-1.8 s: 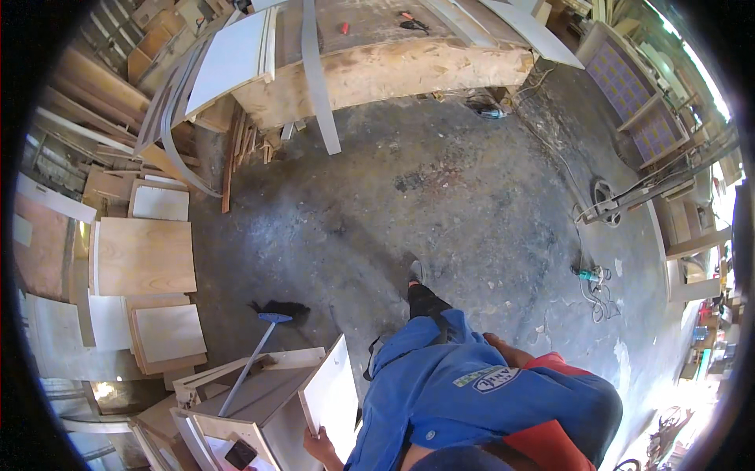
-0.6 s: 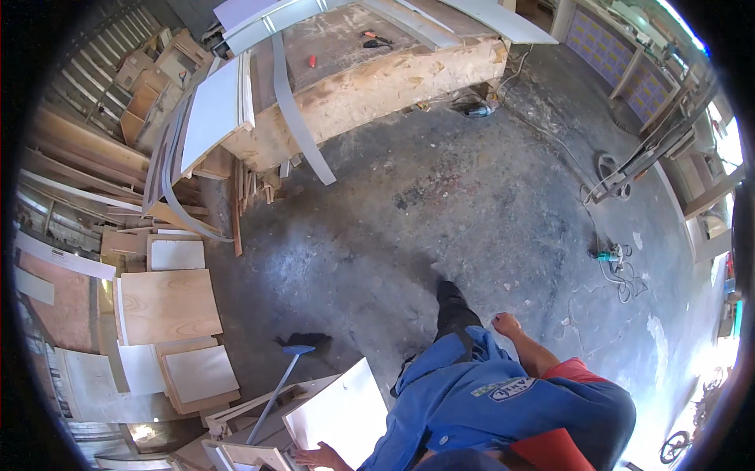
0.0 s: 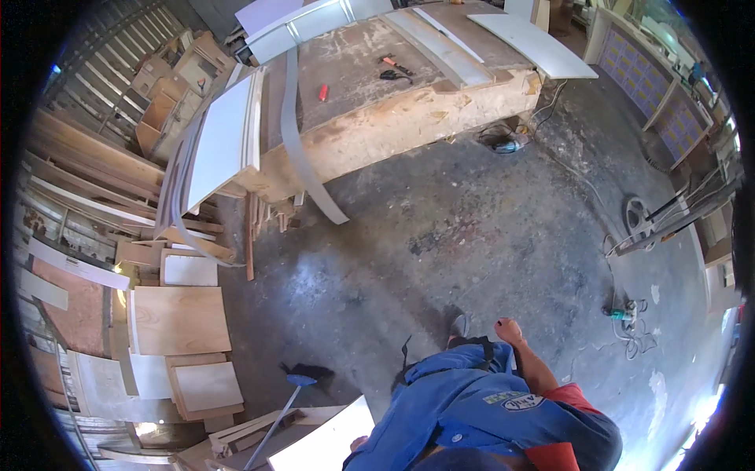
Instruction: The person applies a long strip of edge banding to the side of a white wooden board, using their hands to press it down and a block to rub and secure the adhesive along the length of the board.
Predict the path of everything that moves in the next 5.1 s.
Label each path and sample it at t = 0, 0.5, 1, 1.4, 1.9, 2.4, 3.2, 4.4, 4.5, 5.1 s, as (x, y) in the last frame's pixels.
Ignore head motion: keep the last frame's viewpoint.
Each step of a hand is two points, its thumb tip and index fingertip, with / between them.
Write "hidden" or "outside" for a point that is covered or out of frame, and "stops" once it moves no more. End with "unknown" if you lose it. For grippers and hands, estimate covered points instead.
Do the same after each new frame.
long grey edge banding strip: (289, 130) (289, 130) (289, 130) (289, 130) (289, 130) (289, 130) (289, 130) (289, 130) (289, 130) (292, 99)
narrow white strip: (448, 34) (448, 34) (448, 34) (448, 34) (449, 32) (447, 26) (407, 59) stops
white cabinet door: (324, 440) hidden hidden hidden hidden hidden hidden (337, 449) stops
left hand: (366, 431)/(364, 426) (368, 334)/(367, 332) (360, 192)/(360, 191) (407, 180)/(409, 182) (430, 187)/(430, 190) (417, 189)/(417, 191) (389, 116)/(391, 118) (357, 94)/(354, 90) (351, 95)/(347, 91) (283, 133)/(268, 136)
right hand: (495, 323)/(497, 323) (492, 257)/(495, 262) (497, 176)/(499, 183) (504, 94)/(505, 99) (472, 70)/(480, 65) (474, 62)/(481, 59) (474, 73)/(481, 74) (525, 156)/(525, 160) (523, 154)/(523, 158) (463, 175)/(466, 182)

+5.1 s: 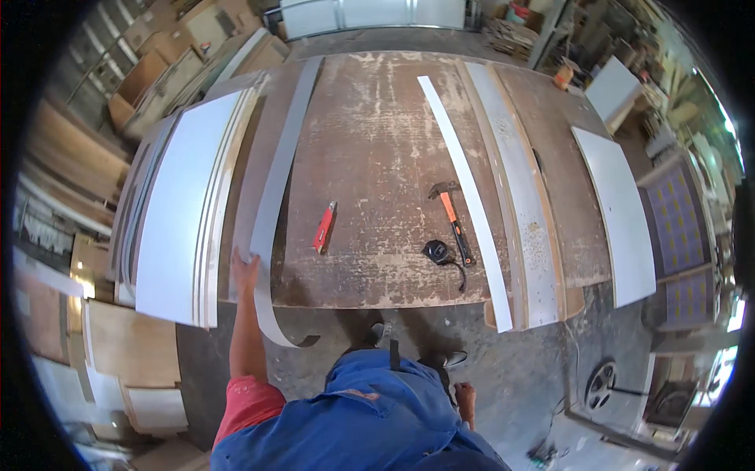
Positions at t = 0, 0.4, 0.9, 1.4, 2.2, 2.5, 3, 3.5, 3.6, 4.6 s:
long grey edge banding strip: (275, 188) (274, 200) (439, 245) (502, 345) (661, 245) (675, 248) (702, 261) (701, 238) (702, 233) (678, 210)
short dark pencil: hidden hidden (490, 382) (573, 444) hidden hidden hidden hidden hidden hidden
left hand: (251, 258)/(231, 249) (272, 227)/(269, 222) (438, 325)/(440, 284) (474, 254)/(490, 247) (702, 279)/(703, 250) (706, 273)/(709, 255) (709, 276)/(712, 259) (706, 265)/(704, 262) (703, 268)/(701, 265) (687, 304)/(682, 306)
right hand: (457, 381)/(457, 384) (431, 369)/(434, 370) (475, 376)/(496, 358) (572, 441)/(573, 434) (519, 437)/(514, 439) (523, 432)/(518, 435) (648, 360)/(643, 363) (660, 271)/(657, 274) (668, 250)/(664, 255) (662, 165)/(655, 166)

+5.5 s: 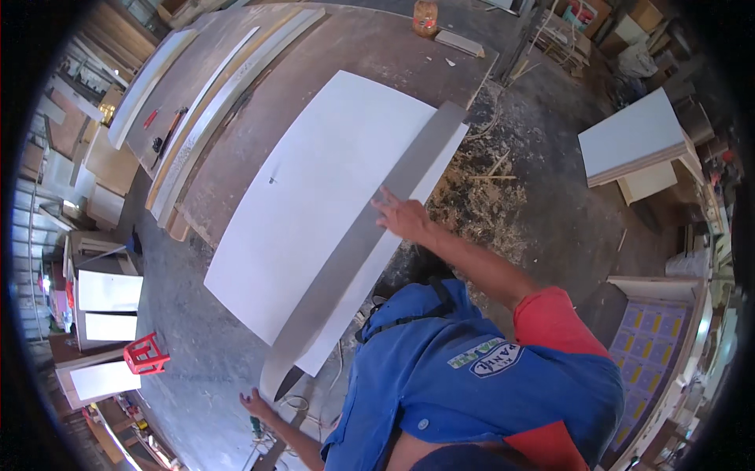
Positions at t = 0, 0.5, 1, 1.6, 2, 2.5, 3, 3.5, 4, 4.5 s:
long grey edge banding strip: (360, 241) (377, 237) (386, 244) (371, 277) (374, 269) (387, 242) (386, 244) stops
short dark pencil: hidden hidden (471, 133) hidden hidden hidden hidden hidden (474, 135) (467, 156)
left hand: (254, 387)/(244, 392) (281, 372)/(289, 366) (305, 390)/(307, 387) (324, 367)/(329, 370) (317, 366)/(323, 367) (313, 371)/(320, 371) stops
right hand: (383, 222)/(379, 202) (431, 166)/(432, 157) (457, 130)/(468, 133) (466, 126)/(475, 128) (474, 130)/(482, 135) (462, 141)/(467, 146) (464, 136)/(472, 135) (465, 133)/(473, 133) (463, 134)/(473, 135) (457, 151)/(462, 154)

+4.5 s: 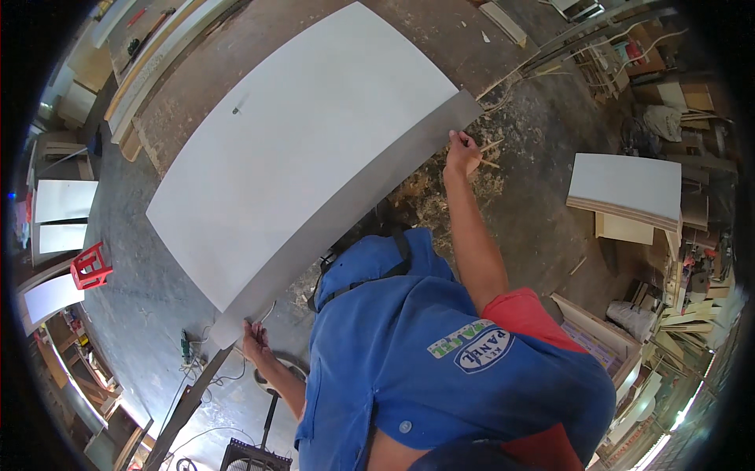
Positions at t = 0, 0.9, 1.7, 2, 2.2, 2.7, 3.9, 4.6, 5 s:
long grey edge banding strip: (340, 210) (317, 238) (314, 241) (325, 231) (330, 227) (333, 221) (330, 225) (284, 268) (275, 274)
short dark pencil: (464, 141) hidden hidden hidden hidden hidden hidden (243, 275) (233, 294)
left hand: (243, 321)/(248, 321) (249, 315)/(255, 319) (250, 317)/(259, 321) (249, 318)/(257, 322) (249, 318)/(257, 323) (247, 320)/(254, 322) (323, 272)/(293, 254) (323, 257)/(301, 248) (322, 251)/(295, 250)
right hand: (454, 132)/(458, 136) (463, 127)/(467, 134) (463, 127)/(471, 128) (469, 126)/(472, 127) (465, 128)/(468, 129) (459, 129)/(462, 131) (460, 127)/(466, 132) (244, 270)/(244, 273) (233, 295)/(231, 294)

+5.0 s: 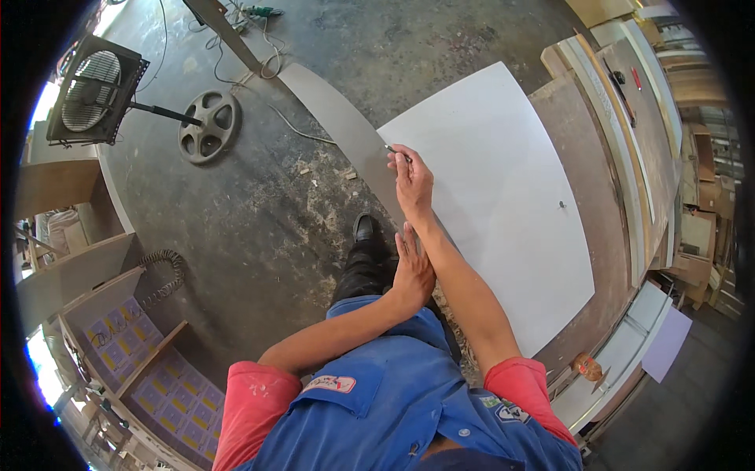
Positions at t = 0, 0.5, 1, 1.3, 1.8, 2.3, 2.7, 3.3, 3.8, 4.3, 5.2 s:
long grey edge banding strip: (403, 203) (400, 202) (403, 204) (414, 218) (451, 276) (448, 269) (436, 257) (466, 293) (469, 296) (472, 304) (449, 258)
short dark pencil: (399, 153) (393, 142) (397, 148) (435, 206) (483, 287) (484, 275) (456, 239) (516, 331) (508, 324) (522, 360) hidden
left hand: (431, 267)/(434, 238) (432, 267)/(433, 241) (432, 268)/(433, 241) (422, 269)/(433, 242) (416, 263)/(432, 232) (455, 319)/(463, 293) (455, 318)/(463, 295) (453, 317)/(468, 291) (469, 345)/(487, 323) (470, 346)/(487, 325) (471, 326)/(481, 308)
right hand: (400, 154)/(395, 147) (394, 144)/(390, 137) (398, 150)/(394, 144) (438, 207)/(434, 200) (484, 288)/(484, 283) (486, 275)/(481, 266) (457, 243)/(453, 235) (518, 331)/(514, 329) (508, 325)/(505, 319) (522, 360)/(522, 356) (493, 360)/(513, 345)

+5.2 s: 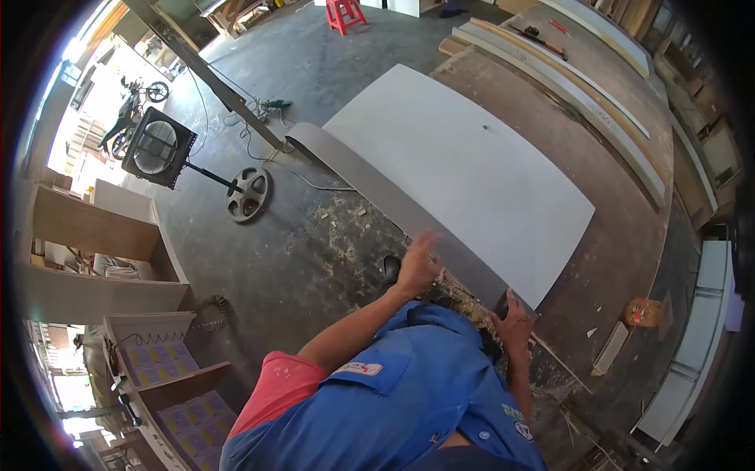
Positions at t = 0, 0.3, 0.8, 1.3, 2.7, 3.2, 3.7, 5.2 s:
long grey edge banding strip: (395, 203) (404, 206) (415, 176) (467, 111) (475, 197) stops
wooden block: (610, 349) (610, 349) (610, 349) (610, 349) (610, 349) (612, 345) (561, 330) (338, 171)
left hand: (437, 262)/(438, 238) (384, 202)/(365, 191) (314, 127)/(315, 124) (351, 28)/(353, 22) unknown
right hand: (492, 315)/(511, 289) (530, 307)/(534, 293) (609, 338)/(613, 330) (604, 322)/(614, 319) (542, 288)/(549, 280) (613, 339)/(620, 347) (551, 330)/(571, 327) (329, 180)/(330, 165)

